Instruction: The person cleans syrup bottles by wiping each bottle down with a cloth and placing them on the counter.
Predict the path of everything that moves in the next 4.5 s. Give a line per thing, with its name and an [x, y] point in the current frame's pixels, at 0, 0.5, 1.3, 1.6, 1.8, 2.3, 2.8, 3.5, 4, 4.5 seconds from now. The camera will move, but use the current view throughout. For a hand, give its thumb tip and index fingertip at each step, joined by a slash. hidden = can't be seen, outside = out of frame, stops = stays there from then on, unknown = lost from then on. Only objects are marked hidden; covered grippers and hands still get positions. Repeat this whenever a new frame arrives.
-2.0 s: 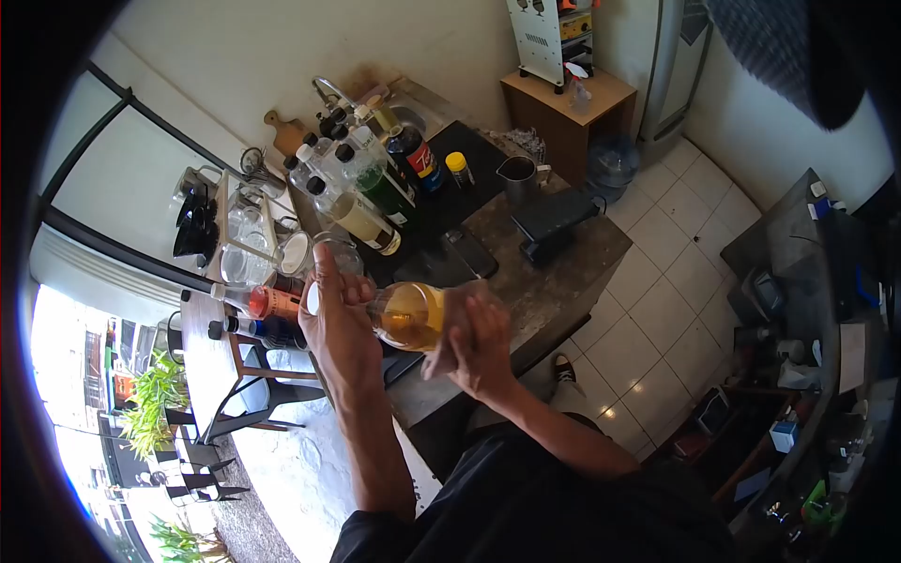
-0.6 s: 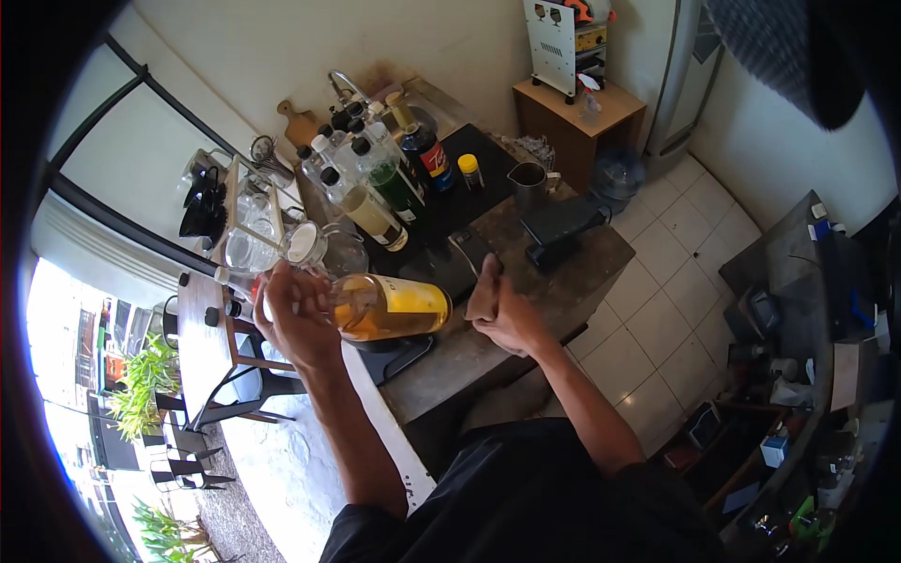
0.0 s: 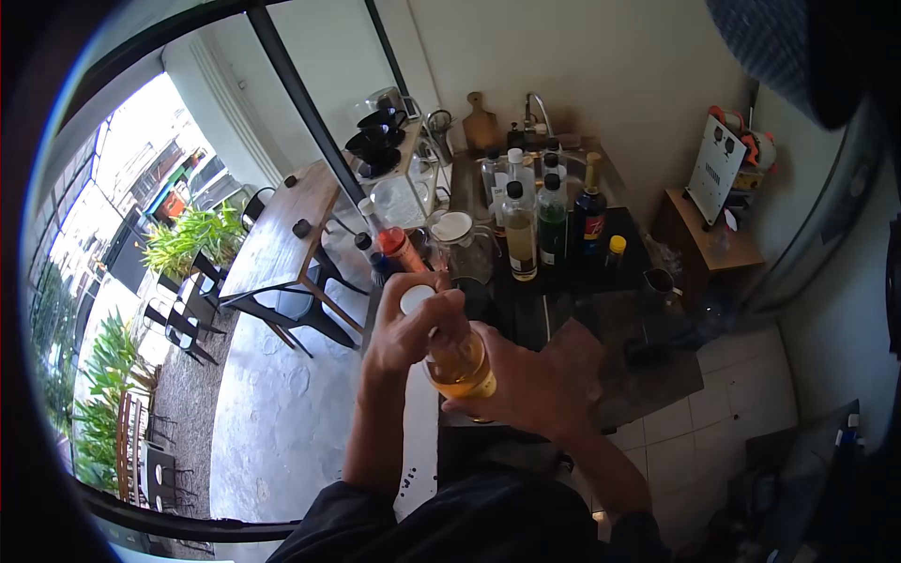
amber syrup bottle with white cap: [456, 362] [392, 332] [381, 319] [382, 326] [384, 322] [383, 313] stops
dark syrup bottle with gold cap: [590, 218] [590, 218] [590, 218] [590, 218] [590, 218] [590, 218] [590, 218] [590, 218] [590, 216] [596, 199]
left hand: [445, 303]/[447, 307] [372, 275]/[378, 293] [356, 282]/[339, 275] [384, 316]/[346, 298] [393, 331]/[357, 308] [387, 318]/[361, 301] [405, 311]/[370, 290] [540, 385]/[535, 363] [538, 389]/[533, 367] [552, 347]/[541, 319]
right hand: [448, 401]/[476, 322] [383, 364]/[396, 309] [388, 347]/[405, 307] [400, 359]/[417, 335] [401, 353]/[419, 330] [399, 343]/[415, 320] [398, 352]/[407, 338] [604, 177]/[616, 165] [581, 160]/[600, 161] [603, 140]/[625, 146]

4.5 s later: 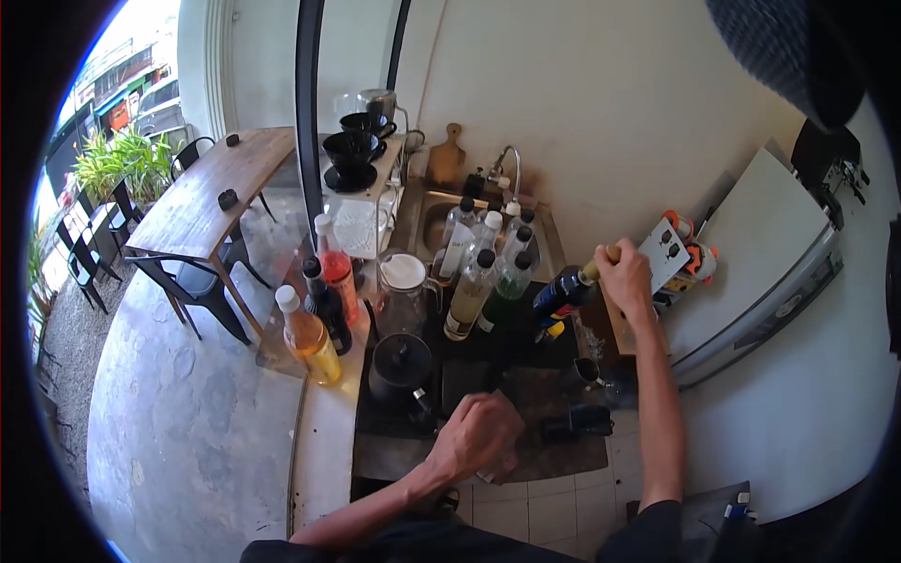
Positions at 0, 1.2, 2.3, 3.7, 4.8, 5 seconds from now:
brown cloth: [503, 436] [500, 429] [524, 419] [505, 450] [499, 478] [515, 464]
dark syrup bottle with gold cap: [565, 293] [458, 432] [459, 429] [450, 429] [496, 441] [491, 440]
left hand: [500, 434]/[497, 408] [496, 466]/[482, 422] [503, 467]/[496, 431] [470, 457]/[473, 429] [532, 399]/[532, 426] [532, 396]/[529, 427]
right hand: [599, 246]/[615, 257] [477, 454]/[488, 437] [511, 446]/[545, 410] [489, 456]/[536, 429] [489, 477]/[514, 449] [501, 476]/[533, 441]

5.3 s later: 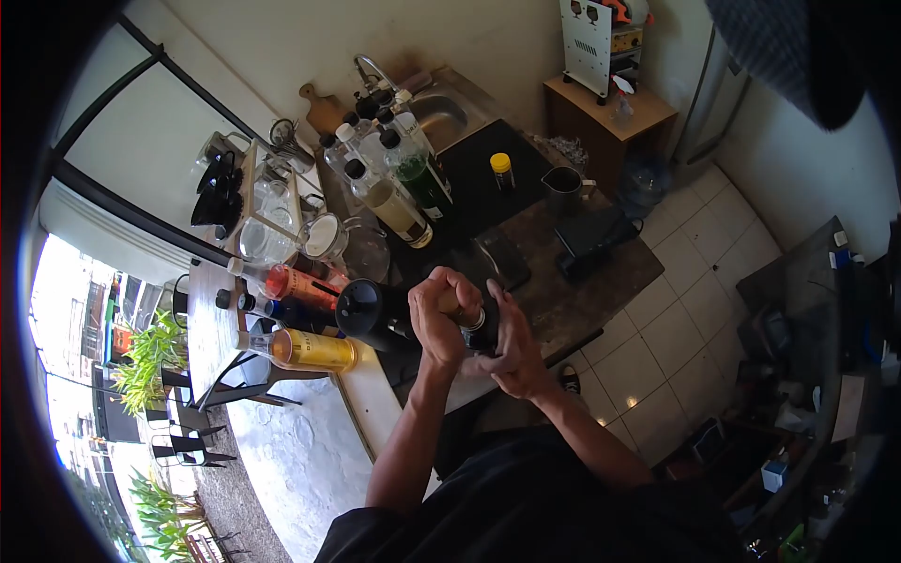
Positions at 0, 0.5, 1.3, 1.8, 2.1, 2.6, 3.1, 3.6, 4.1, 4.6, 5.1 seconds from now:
brown cloth: [500, 349] [494, 357] [483, 338] [474, 346] [467, 319] [488, 313] [425, 288] [470, 319] [476, 322] [504, 326] [517, 319]
dark syrup bottle with gold cap: [474, 322] [479, 320] [469, 313] [464, 311] [461, 313] [458, 316] [476, 311] [487, 308] stops
left hand: [433, 271]/[460, 301] [451, 262]/[464, 298] [446, 264]/[457, 287] [445, 262]/[460, 291] [440, 268]/[466, 256] [405, 264]/[449, 243] [460, 326]/[436, 298] [512, 346]/[468, 318] [511, 347]/[487, 319] stops
right hand: [484, 361]/[490, 306] [479, 360]/[516, 311] [491, 346]/[508, 298] [478, 365]/[485, 314] [475, 360]/[481, 300] [488, 342]/[486, 280] [431, 313]/[436, 252] [478, 339]/[484, 288] [457, 331]/[470, 288] [464, 356]/[466, 327] [490, 354]/[488, 333]

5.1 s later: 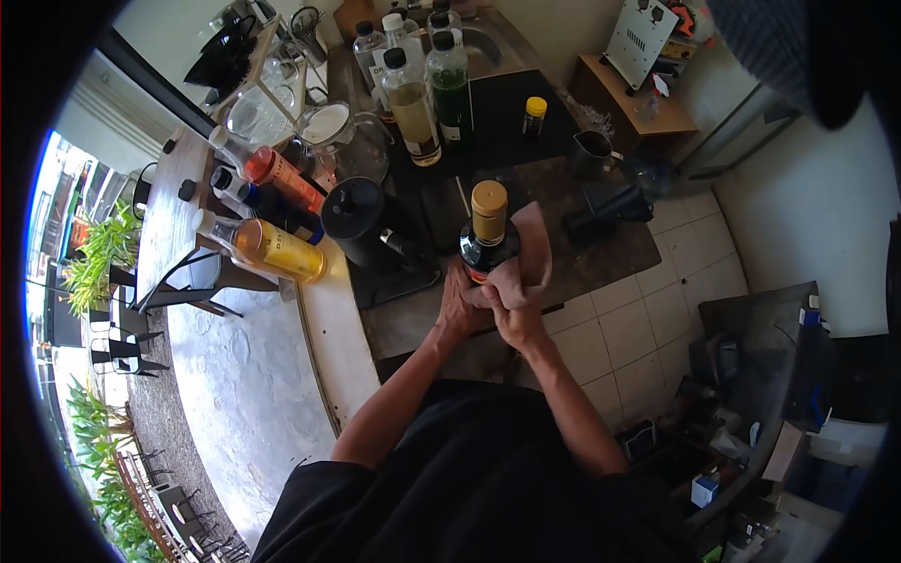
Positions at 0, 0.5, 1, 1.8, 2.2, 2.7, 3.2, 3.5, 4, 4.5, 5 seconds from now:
brown cloth: [522, 263] [508, 251] [543, 260] [504, 283] [515, 297] [530, 253] [515, 306] [506, 320] [573, 294] [577, 286] [569, 284]
dark syrup bottle with gold cap: [489, 243] [480, 237] [485, 243] [476, 242] [486, 242] [502, 235] [539, 264] [538, 265] [527, 267] [516, 262] [535, 257]
left hand: [503, 297]/[483, 260] [494, 288]/[482, 256] [484, 299]/[477, 258] [461, 274]/[469, 270] [447, 235]/[464, 236] [516, 205]/[504, 205] [536, 218]/[538, 218] [544, 225]/[547, 224] [527, 237]/[525, 236] [520, 239]/[518, 237] [496, 202]/[503, 181]
right hand: [485, 293]/[486, 270] [467, 271]/[515, 228] [529, 276]/[532, 256] [478, 306]/[495, 275] [500, 330]/[511, 292] [503, 279]/[527, 238] [541, 272]/[505, 264] [540, 288]/[510, 295] [568, 316]/[565, 301] [573, 307]/[572, 289] [583, 290]/[568, 275]

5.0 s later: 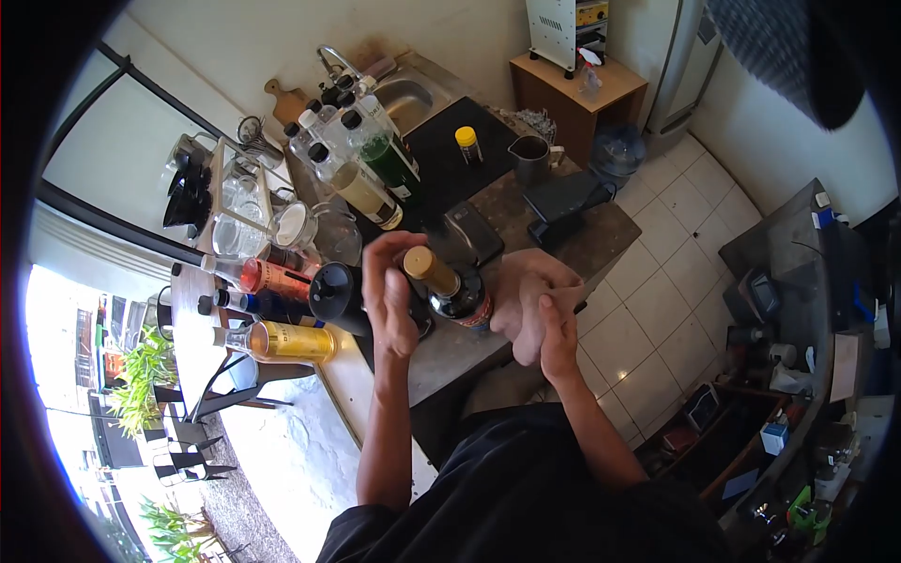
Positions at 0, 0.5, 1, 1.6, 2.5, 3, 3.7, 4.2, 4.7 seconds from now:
brown cloth: [532, 296] [466, 268] [491, 299] [456, 302] [476, 284] [469, 288] [484, 277] [436, 252] [386, 259]
dark syrup bottle with gold cap: [456, 293] [447, 288] [450, 290] [434, 288] [442, 290] [437, 292] [437, 288] [417, 289] hidden
left hand: [397, 263]/[409, 238] [412, 212]/[426, 257] [404, 215]/[409, 261] [408, 222]/[415, 266] [407, 225]/[411, 244] [401, 237]/[405, 248] [374, 230]/[391, 245] [373, 234]/[371, 234] [341, 254]/[374, 223]
right hand: [545, 297]/[531, 286] [443, 308]/[448, 307] [470, 328]/[470, 323] [430, 323]/[422, 264] [475, 302]/[461, 299] [469, 300]/[455, 310] [471, 309]/[471, 294] [430, 283]/[427, 270] [378, 303]/[369, 254]

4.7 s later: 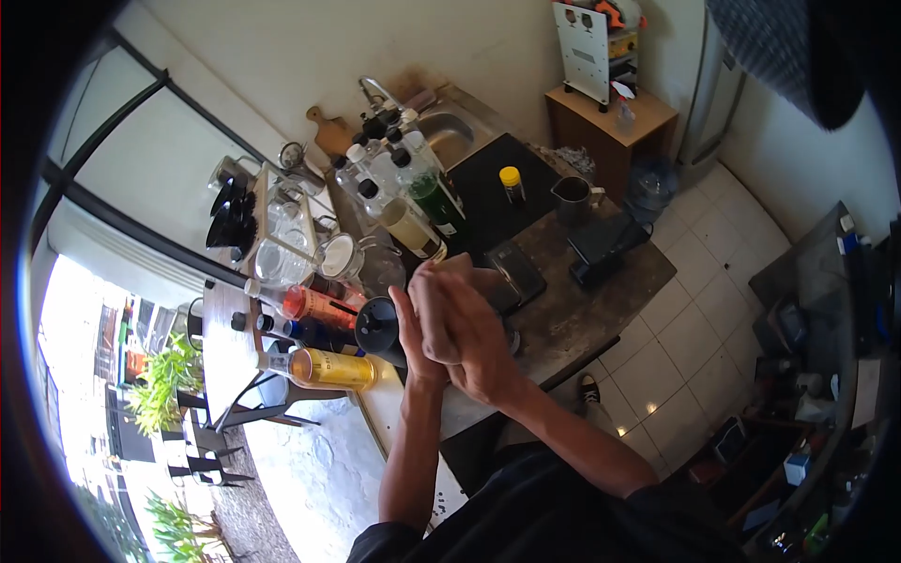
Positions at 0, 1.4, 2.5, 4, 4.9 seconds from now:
brown cloth: [443, 303] [489, 297] [516, 321] [509, 300] [536, 343]
dark syrup bottle with gold cap: hidden [478, 335] [479, 341] [493, 348] [496, 339]
left hand: [396, 294]/[427, 263] [440, 291]/[451, 315] [430, 294]/[444, 310] [459, 302]/[462, 325] [450, 309]/[466, 336]
right hand: [433, 343]/[428, 298] [500, 312]/[485, 297] [520, 332]/[504, 338] [513, 303]/[508, 295] [490, 312]/[473, 311]

